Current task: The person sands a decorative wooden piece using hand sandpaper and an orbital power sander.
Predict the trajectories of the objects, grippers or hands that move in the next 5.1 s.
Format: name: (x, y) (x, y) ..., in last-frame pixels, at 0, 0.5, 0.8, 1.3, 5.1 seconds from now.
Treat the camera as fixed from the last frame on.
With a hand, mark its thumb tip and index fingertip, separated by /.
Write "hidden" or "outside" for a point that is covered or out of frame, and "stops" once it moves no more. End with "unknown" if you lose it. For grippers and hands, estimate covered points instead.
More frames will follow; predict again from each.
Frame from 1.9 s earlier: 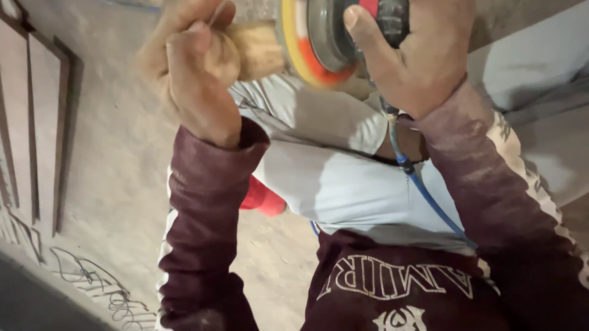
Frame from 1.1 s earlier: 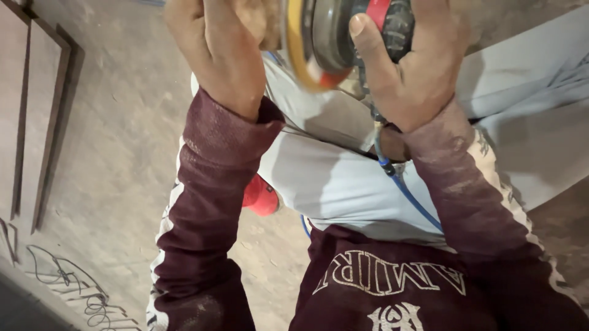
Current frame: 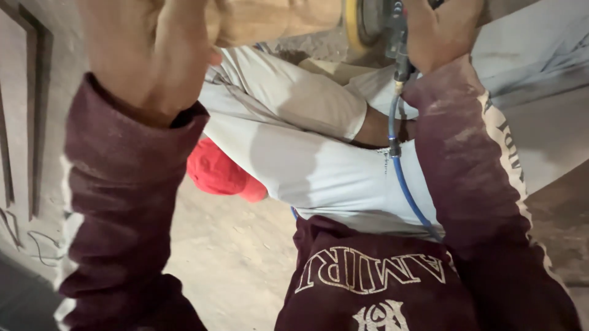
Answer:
orbital power sander: (379, 20) (376, 37) (359, 38) (326, 48) outside
turned wooden spindle: (271, 20) (282, 30) (260, 37) (235, 53) (294, 23)
left hand: outside outside/(233, 21) (200, 11)/(220, 36) (189, 12)/(217, 74) outside
right hand: outside (396, 14)/(408, 11) (381, 32)/outside (342, 38)/outside outside

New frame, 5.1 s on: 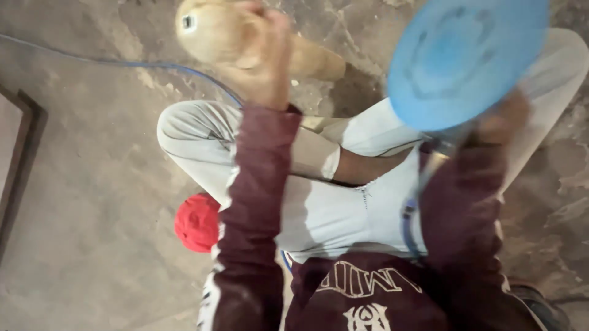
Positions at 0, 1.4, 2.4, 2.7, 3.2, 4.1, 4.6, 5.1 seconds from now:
orbital power sander: (467, 74) (489, 110) (500, 76) (499, 78) (492, 55) (476, 55) (466, 96) (442, 151)
turned wooden spindle: (271, 48) (231, 140) (213, 236) (208, 259) (258, 190) (257, 160) (150, 41) outside
left hand: (285, 22)/(249, 9) (305, 150)/(294, 112) (244, 196)/(321, 159) (291, 236)/(311, 181) (271, 156)/(298, 104) (289, 129)/(291, 114) (255, 105)/(245, 75) outside
right hand: (472, 66)/(479, 49) (468, 34)/(475, 14) (467, 68)/(474, 51) (465, 76)/(471, 61) (468, 98)/(475, 84) (483, 109)/(491, 95) (477, 98)/(487, 83) (471, 111)/(482, 95)

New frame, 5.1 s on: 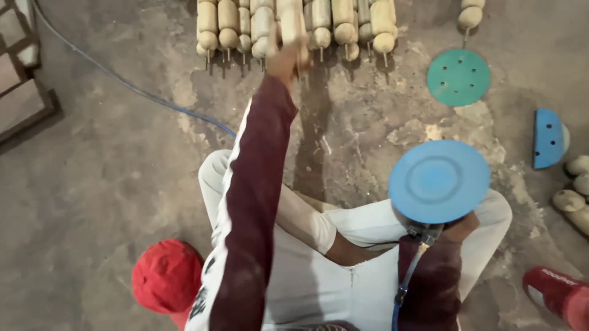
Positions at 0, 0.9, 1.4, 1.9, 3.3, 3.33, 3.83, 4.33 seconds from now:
orbital power sander: (438, 187) (432, 170) (545, 135) (567, 182) (540, 198) stops
turned wooden spindle: (293, 20) outside stops
turned wooden spindle: hidden outside outside outside outside outside (356, 165) (355, 152)
left hand: (303, 46)/(289, 35) (377, 211)/(376, 195) (371, 198)/(369, 183) (366, 192)/(364, 181) (383, 203)/(374, 184) (385, 205)/(374, 182) (339, 216)/(338, 210) (315, 148)/(325, 142)
right hand: (445, 196)/(453, 188) (422, 172)/(427, 158) (490, 130)/(518, 120) (502, 180)/(535, 178) (561, 223)/(588, 207) (533, 220)/(569, 192) (309, 222)/(305, 202) (333, 159)/(345, 146)

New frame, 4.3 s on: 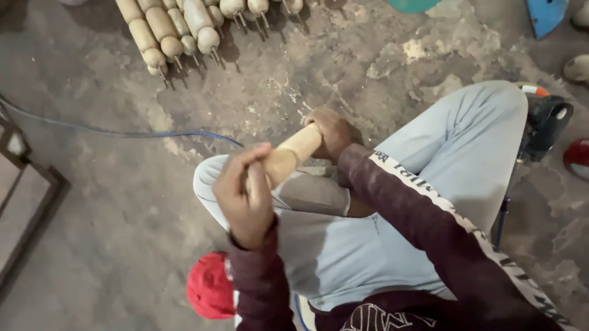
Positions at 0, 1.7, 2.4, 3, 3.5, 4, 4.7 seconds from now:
orbital power sander: (543, 120) (439, 100) (354, 55) (367, 77) (374, 56) (374, 59) (363, 77)
turned wooden spindle: (293, 153) (341, 77) (324, 67) (335, 83) (327, 93) (325, 93) (315, 92)
left hand: (252, 163)/(260, 151) (276, 108)/(241, 44) (295, 202)/(273, 43) (290, 177)/(237, 75) (294, 158)/(237, 76) (276, 125)/(221, 66) (236, 90)/(210, 64)
right hand: (302, 144)/(309, 126) (418, 123)/(429, 102) (343, 112)/(351, 85) (354, 96)/(362, 81) (345, 111)/(353, 90) (353, 99)/(360, 82) (353, 90)/(358, 82)

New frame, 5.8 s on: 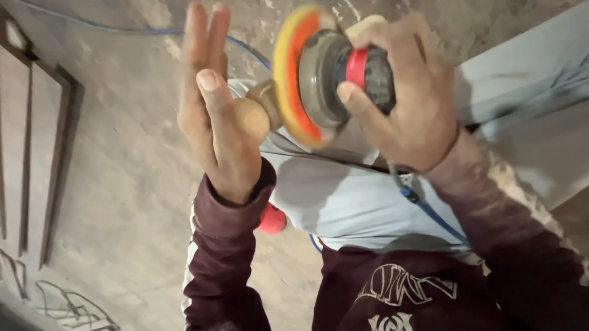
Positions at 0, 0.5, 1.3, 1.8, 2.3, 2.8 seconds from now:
orbital power sander: (331, 75) (322, 63) (331, 65) (323, 64) (340, 39) (348, 26)
turned wooden spindle: (264, 104) (303, 129) (261, 93) (247, 90) (278, 114) (298, 87)
left hand: (205, 81)/(201, 26) (277, 160)/(202, 92) (176, 74)/(89, 28) (172, 62)/(86, 11) (227, 124)/(110, 48) (202, 107)/(161, 41)
right hand: (345, 86)/(372, 44) (307, 32)/(324, 26) (341, 82)/(357, 39) (336, 79)/(360, 35) unknown

